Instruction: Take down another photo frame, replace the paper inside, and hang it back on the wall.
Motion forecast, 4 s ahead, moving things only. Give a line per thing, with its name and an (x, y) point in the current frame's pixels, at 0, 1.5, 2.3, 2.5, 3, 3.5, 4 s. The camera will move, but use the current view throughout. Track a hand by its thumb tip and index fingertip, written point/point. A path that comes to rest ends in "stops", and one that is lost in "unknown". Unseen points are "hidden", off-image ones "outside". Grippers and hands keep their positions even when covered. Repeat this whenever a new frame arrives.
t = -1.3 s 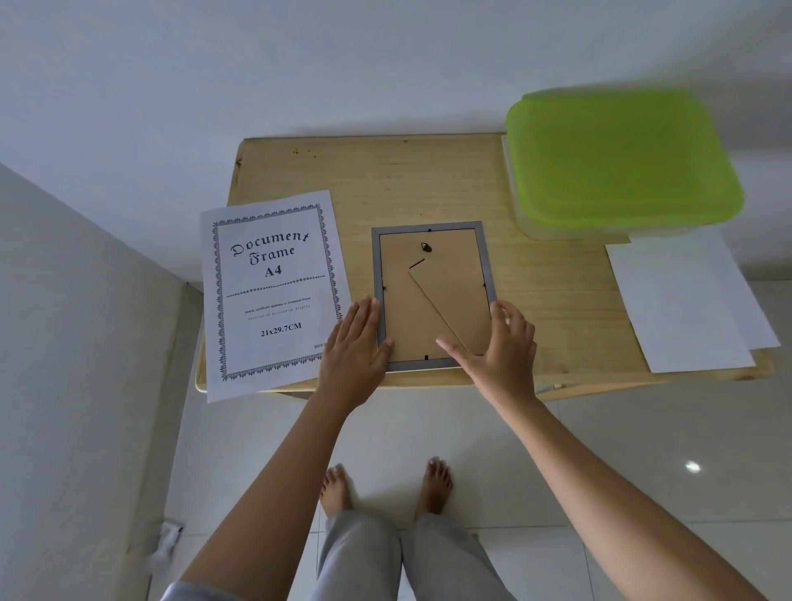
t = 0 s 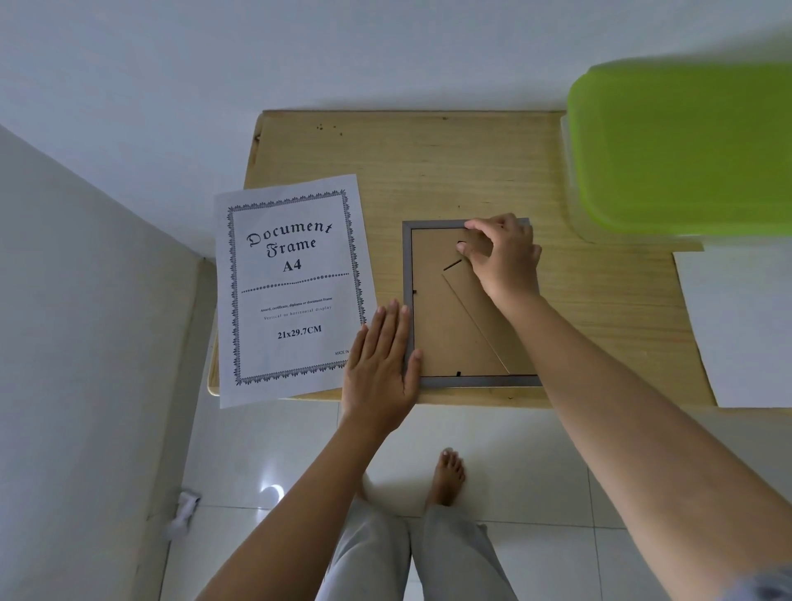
small black frame with truck picture: (473, 304) (470, 305) (483, 307) (485, 309) (538, 275) outside outside
left hand: (412, 350)/(399, 309) (412, 346)/(397, 309) (420, 347)/(404, 301) (419, 346)/(407, 302) (556, 197)/(546, 138) unknown
right hand: (459, 244)/(466, 223) (536, 317)/(542, 295) (553, 313)/(560, 295) (554, 316)/(564, 295) (606, 276)/(621, 239) outside outside

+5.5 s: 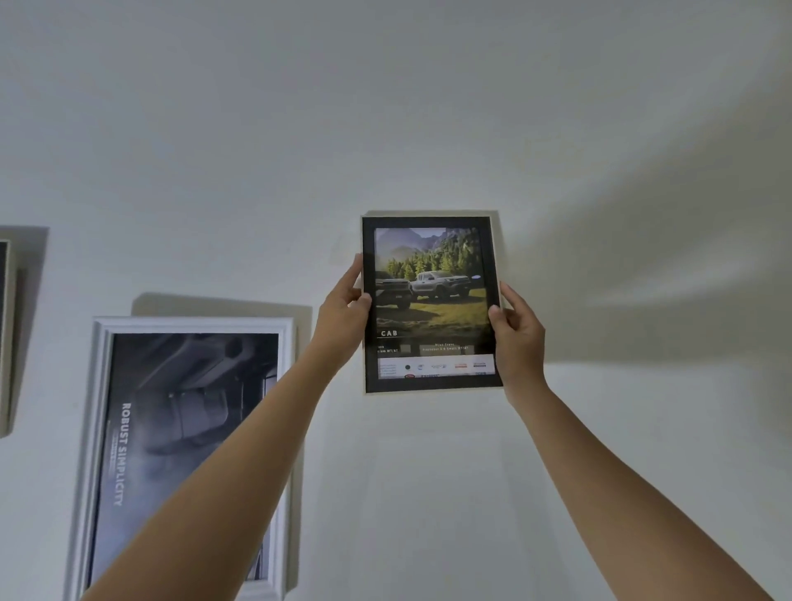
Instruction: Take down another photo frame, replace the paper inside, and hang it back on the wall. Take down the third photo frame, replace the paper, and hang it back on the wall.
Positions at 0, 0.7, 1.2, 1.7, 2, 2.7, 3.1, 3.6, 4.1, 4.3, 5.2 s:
small black frame with truck picture: (432, 301) (433, 340) (432, 340) (431, 338) (431, 338) (429, 338) (427, 348) stops
white photo frame: (186, 452) (186, 452) (186, 452) (186, 452) (186, 452) (186, 452) (186, 452) (186, 452) (199, 444) (191, 447) outside
double-sided car poster: (186, 452) (186, 452) (186, 452) (186, 452) (186, 452) (186, 452) (186, 452) (186, 452) (198, 444) (191, 447) outside
left hand: (365, 294)/(362, 255) (366, 328)/(359, 288) (369, 333)/(359, 294) (369, 339)/(359, 302) (367, 347)/(361, 309) (366, 360)/(362, 327) (346, 357)/(338, 333) (95, 433)/(88, 405) (67, 525)/(72, 471) (54, 524)/(61, 467) unknown
right hand: (497, 306)/(497, 282) (497, 346)/(507, 319) (494, 346)/(508, 321) (491, 348)/(506, 322) (491, 364)/(507, 336) (495, 372)/(506, 352) (484, 361)/(488, 347) (291, 449)/(308, 427) (277, 516)/(293, 479) (278, 520)/(293, 475) outside

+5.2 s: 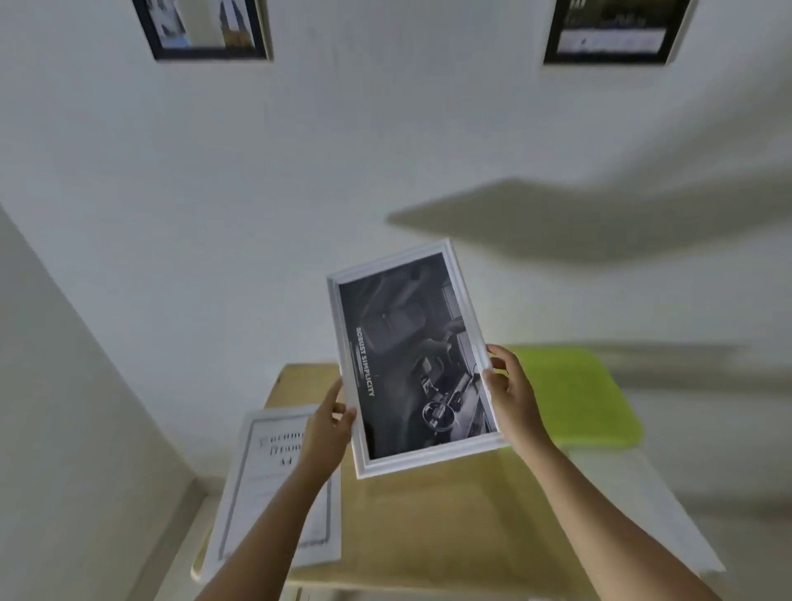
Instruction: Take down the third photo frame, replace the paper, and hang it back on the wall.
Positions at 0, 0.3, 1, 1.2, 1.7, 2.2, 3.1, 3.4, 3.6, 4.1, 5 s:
white photo frame: (415, 359) (399, 401) (345, 389) (337, 419) (378, 494) (416, 512) (417, 503) (419, 499) (418, 499) (418, 502) (413, 498)
brown backing board: hidden hidden hidden (344, 417) (378, 494) (416, 512) (417, 503) (419, 499) (417, 498) (418, 500) (413, 495)
double-sided car poster: (415, 359) (397, 401) hidden hidden hidden hidden hidden hidden hidden hidden hidden
left hand: (351, 407)/(341, 376) (361, 414)/(348, 386) (342, 367)/(310, 329) (310, 381)/(287, 342) (320, 446)/(317, 415) (360, 478)/(366, 454) (374, 432)/(366, 410) (379, 427)/(370, 407) (380, 424)/(371, 406) (386, 422)/(387, 410) (390, 410)/(392, 407)
right hand: (486, 370)/(483, 348) (457, 422)/(457, 396) (372, 435)/(360, 410) (380, 427)/(376, 422) (435, 499)/(439, 480) (471, 517)/(475, 497) (419, 437)/(420, 426) (413, 427)/(409, 423) (415, 426)/(410, 424) stops

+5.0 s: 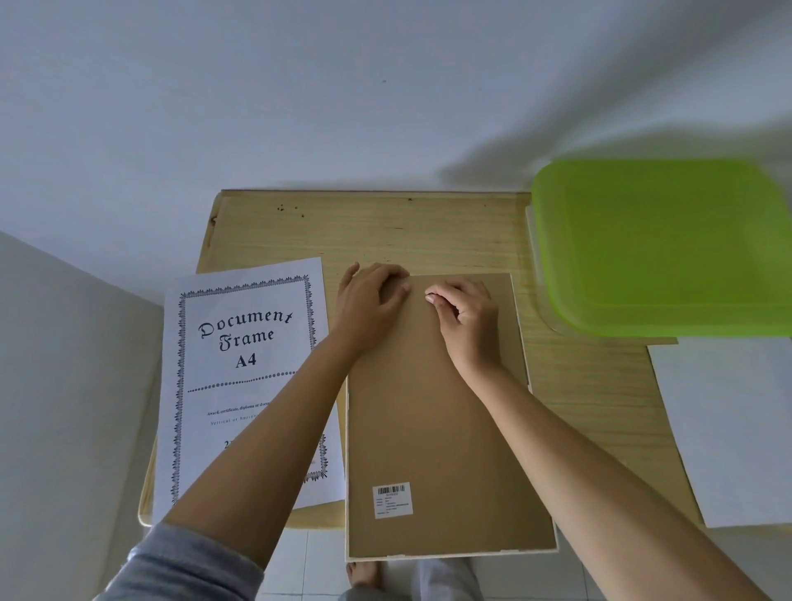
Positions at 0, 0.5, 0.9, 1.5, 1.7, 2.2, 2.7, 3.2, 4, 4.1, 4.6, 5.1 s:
white photo frame: (442, 409) (436, 409) (438, 409) (425, 419) (424, 418) (423, 413) (422, 408) (417, 405) (357, 422) (392, 417) (383, 414) (390, 416)
brown backing board: (442, 406) (436, 407) (438, 407) (424, 416) (424, 414) (422, 407) (422, 404) (417, 403) (472, 423) (512, 469) (606, 521) (582, 478)
left hand: (402, 280)/(404, 272) (386, 283)/(388, 279) (384, 284)/(385, 279) (382, 289)/(383, 283) (382, 288)/(383, 282) (338, 330)/(320, 302) (338, 328)/(320, 300) (320, 388)/(315, 352) (324, 431)/(320, 392) (324, 440)/(320, 401) (282, 440)/(284, 400) (286, 459)/(284, 418)
right hand: (440, 296)/(431, 298) (417, 292)/(413, 290) (478, 275)/(484, 260) (475, 277)/(479, 274) (467, 282)/(475, 273) (467, 284)/(486, 274) (467, 356)/(490, 304) (470, 369)/(482, 314) (588, 389)/(601, 335) (622, 440)/(636, 385) (714, 533)/(725, 480) (655, 468)/(687, 443)

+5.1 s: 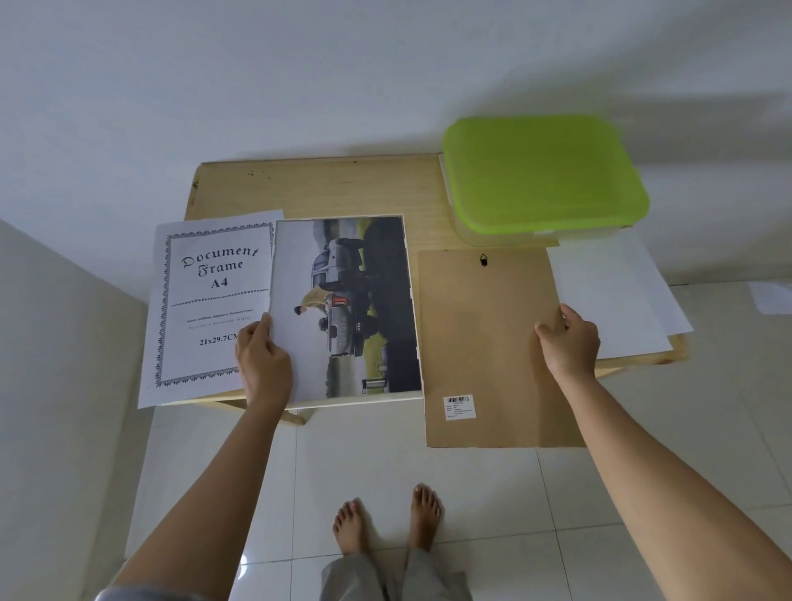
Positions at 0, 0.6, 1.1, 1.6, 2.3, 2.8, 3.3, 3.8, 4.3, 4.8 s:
double-sided car poster: (345, 307) (345, 307) (345, 307) (345, 307) (338, 310) (338, 308) (343, 308) (352, 269) (537, 305) (636, 353)
left hand: (265, 343)/(262, 317) (260, 349)/(261, 323) (262, 354)/(263, 330) (263, 357)/(264, 330) (262, 359)/(266, 329) (263, 358)/(266, 328) (263, 353)/(264, 327) (265, 317)/(263, 294) (463, 309)/(455, 266) (592, 352)/(580, 330)
right hand: (540, 321)/(563, 305) (480, 317)/(490, 298) (393, 340)/(411, 319) (379, 339)/(403, 331) (375, 339)/(394, 323) (362, 347)/(395, 323) (386, 325)/(402, 304) (415, 294)/(425, 260) (622, 338)/(635, 304) (727, 371)/(726, 347)

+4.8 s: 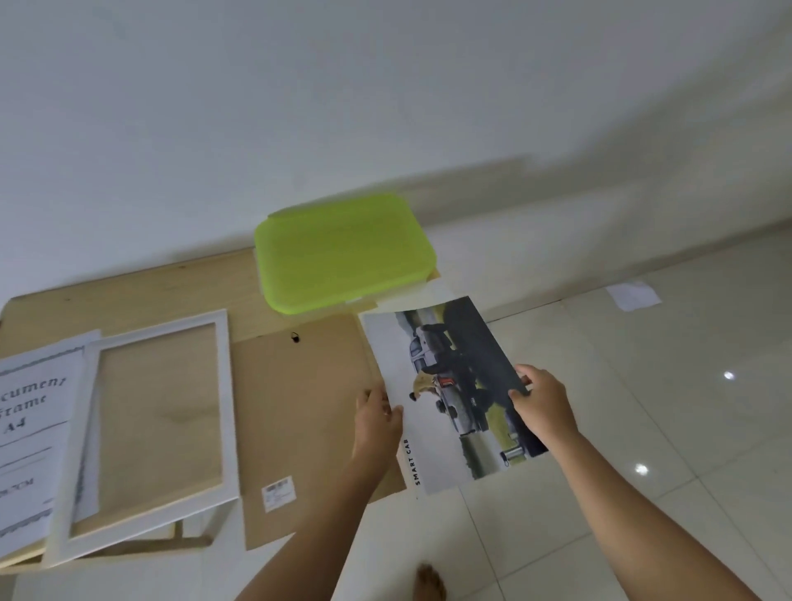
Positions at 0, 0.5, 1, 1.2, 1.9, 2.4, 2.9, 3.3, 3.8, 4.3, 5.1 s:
double-sided car poster: (448, 390) (446, 370) (443, 368) (439, 369) (382, 356) stops
"Document Frame A4" paper sheet: (25, 449) (25, 449) (25, 449) (25, 449) (25, 449) (29, 449) (9, 452) outside outside outside (179, 432)
left hand: (398, 403)/(389, 383) (405, 399)/(391, 373) (404, 398)/(398, 392) (399, 394)/(390, 384) outside outside outside outside outside outside (98, 447)/(79, 426)
right hand: (513, 390)/(512, 368) (500, 371)/(504, 351) (488, 373)/(498, 352) (480, 372)/(485, 352) (109, 395)/(116, 380) outside/(14, 452) outside/(11, 450) outside outside outside (223, 394)/(226, 394)

